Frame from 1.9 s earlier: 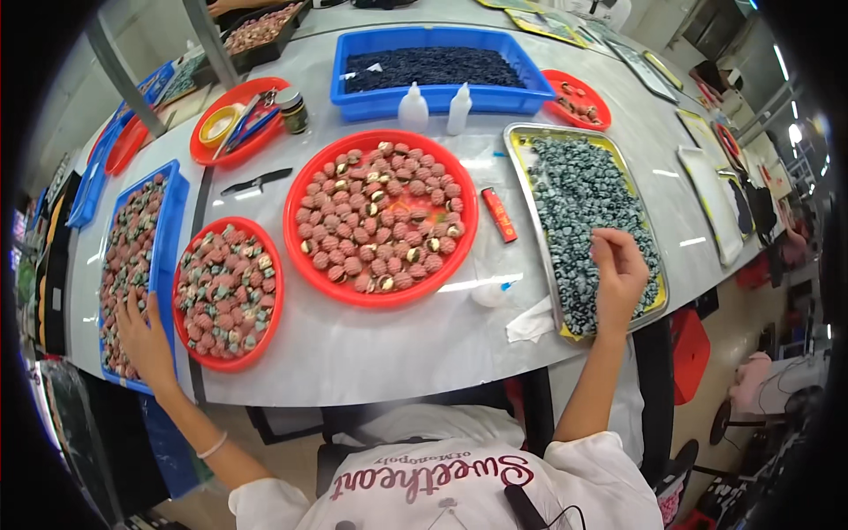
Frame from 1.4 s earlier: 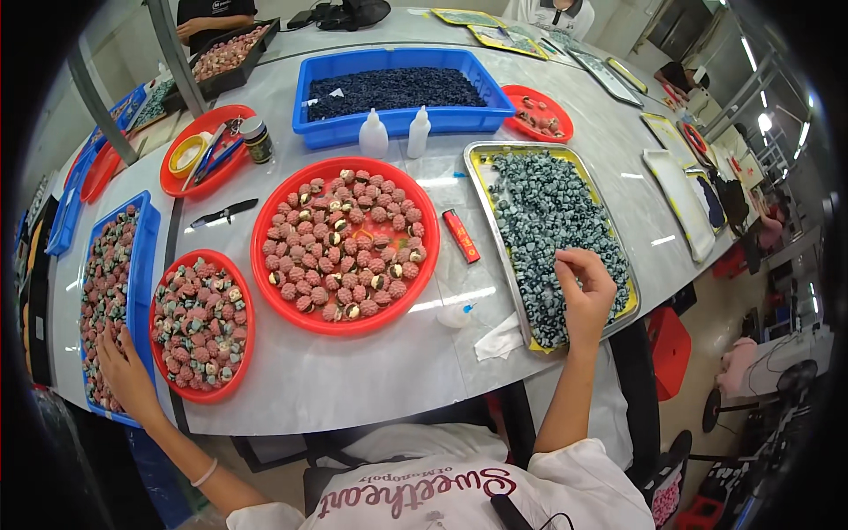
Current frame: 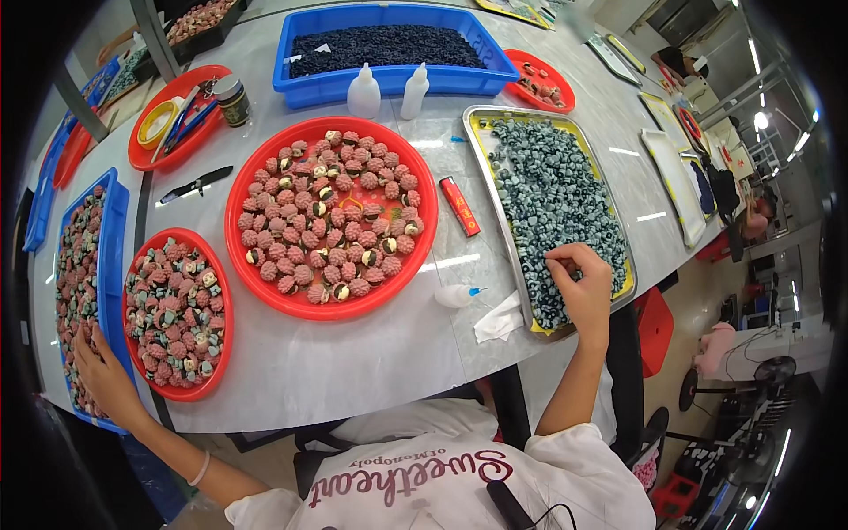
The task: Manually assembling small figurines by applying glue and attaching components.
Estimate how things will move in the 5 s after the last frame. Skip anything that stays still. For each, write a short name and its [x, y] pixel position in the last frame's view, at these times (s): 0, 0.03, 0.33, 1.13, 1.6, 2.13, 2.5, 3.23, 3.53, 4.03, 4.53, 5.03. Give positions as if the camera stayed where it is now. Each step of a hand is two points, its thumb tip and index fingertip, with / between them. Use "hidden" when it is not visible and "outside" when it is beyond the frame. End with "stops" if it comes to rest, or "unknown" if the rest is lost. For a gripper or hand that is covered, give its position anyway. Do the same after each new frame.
right hand: [555, 262]/[554, 255] [555, 262]/[554, 255] [567, 259]/[564, 250] [572, 245]/[571, 240] [562, 231]/[567, 220] [567, 228]/[571, 217] [572, 228]/[574, 217] [567, 238]/[566, 233] [573, 244]/[574, 240] [579, 239]/[580, 234] [569, 231]/[569, 220] [571, 226]/[571, 215]

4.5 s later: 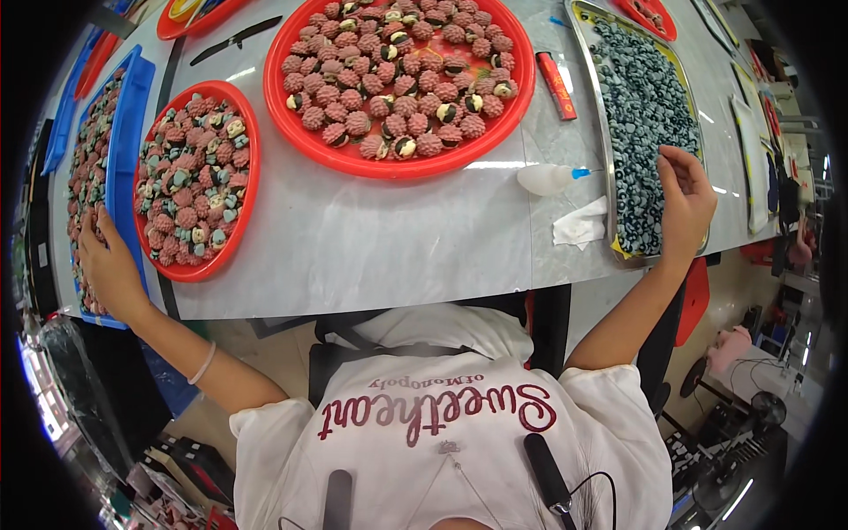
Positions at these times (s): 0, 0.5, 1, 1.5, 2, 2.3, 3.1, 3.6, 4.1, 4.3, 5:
left hand: [102, 210]/[88, 212] [308, 528]/[342, 467] outside/[460, 509] outside/[359, 502] outside/[416, 505] outside/[398, 505] [246, 490]/[367, 498] [230, 485]/[335, 510] [242, 483]/[362, 526] [234, 463]/[343, 514] [315, 230]/[374, 153]

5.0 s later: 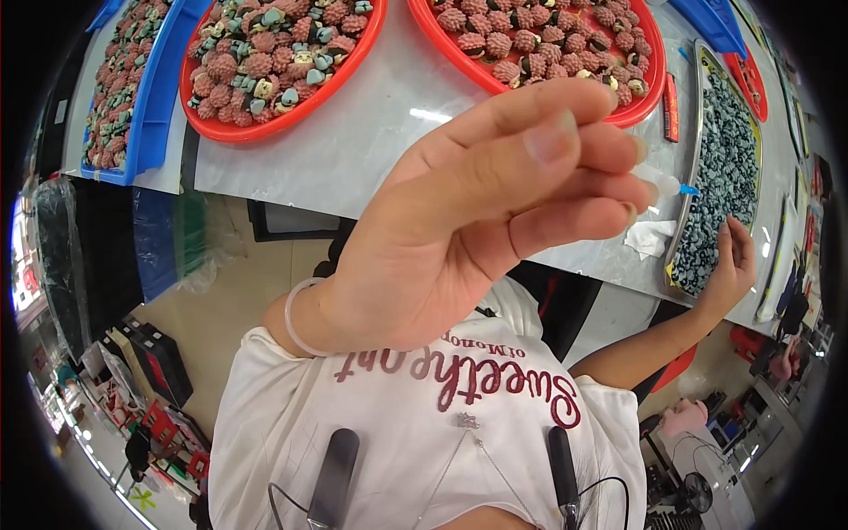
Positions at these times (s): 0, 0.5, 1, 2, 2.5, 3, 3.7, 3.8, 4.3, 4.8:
left hand: [514, 105]/[600, 70] [573, 214]/[601, 110] [512, 173]/[566, 85] [577, 404]/[618, 325] [574, 444]/[626, 379] [570, 348]/[596, 325] [587, 340]/[602, 312] [585, 345]/[582, 307] unknown
right hand: [727, 228]/[731, 219] [727, 229]/[731, 220] [727, 223]/[730, 214] [728, 224]/[729, 218] [723, 222]/[725, 215] [714, 220]/[715, 210] [722, 233]/[724, 224] [724, 229]/[726, 223] [729, 241]/[733, 236] [720, 255]/[724, 250]

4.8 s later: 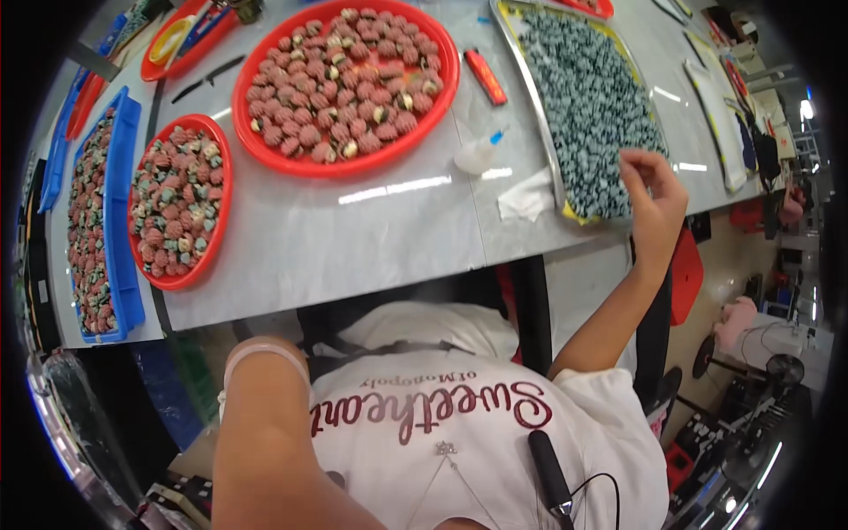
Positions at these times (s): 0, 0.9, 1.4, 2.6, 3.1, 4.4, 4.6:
left hand: [301, 481]/[407, 489] [517, 250]/[625, 332] [176, 258]/[202, 325] [176, 493]/[194, 515] [188, 495]/[204, 516] [405, 321]/[408, 383] [405, 357]/[408, 418]
right hand: [623, 165]/[625, 158] [634, 175]/[635, 164] [632, 185]/[635, 175] [622, 172]/[624, 162] [626, 172]/[627, 163] [627, 167]/[629, 157] [626, 167]/[628, 156]

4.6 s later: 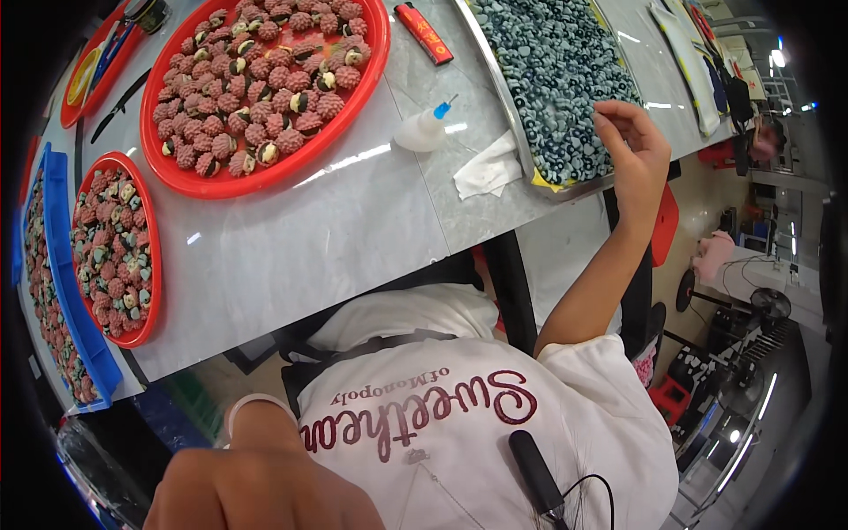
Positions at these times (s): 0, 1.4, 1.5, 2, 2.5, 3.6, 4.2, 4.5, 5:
right hand: [598, 119]/[600, 106] [602, 119]/[603, 105] [599, 116]/[600, 104] [604, 117]/[605, 107] [600, 117]/[602, 105] [642, 147]/[642, 139] [628, 138]/[630, 130] [610, 130]/[608, 120] [612, 120]/[611, 111]

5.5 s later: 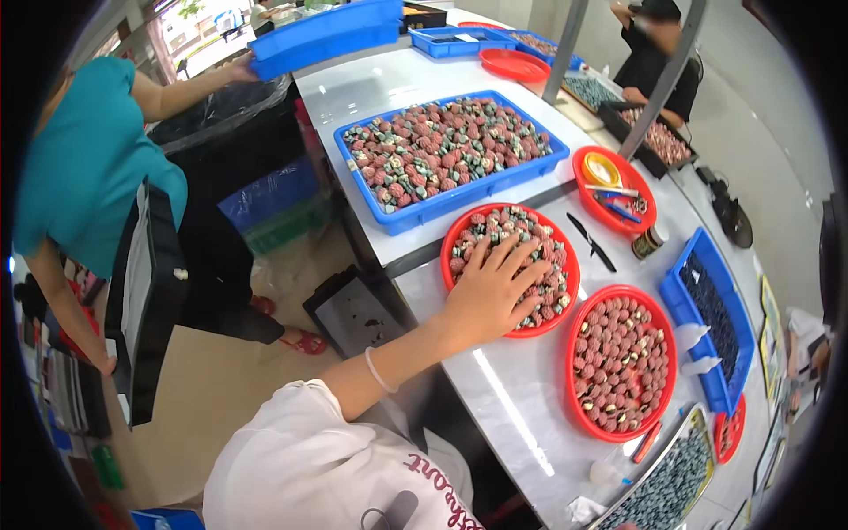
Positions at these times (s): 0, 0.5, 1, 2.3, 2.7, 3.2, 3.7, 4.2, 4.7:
small red bowl of pink and teal figurines: [510, 269] [510, 269] [510, 269] [512, 280] [522, 285] [523, 302] [516, 292] stops
left hand: [535, 298]/[546, 267] [546, 300]/[554, 264] [547, 297]/[557, 265] [471, 274]/[465, 273] [462, 271]/[459, 265] [473, 291]/[464, 287] [478, 284]/[475, 280] [476, 284]/[474, 279] [483, 272]/[473, 246]
right hand: [625, 524]/[627, 525] [525, 455]/[526, 447] [531, 452]/[531, 445] stops

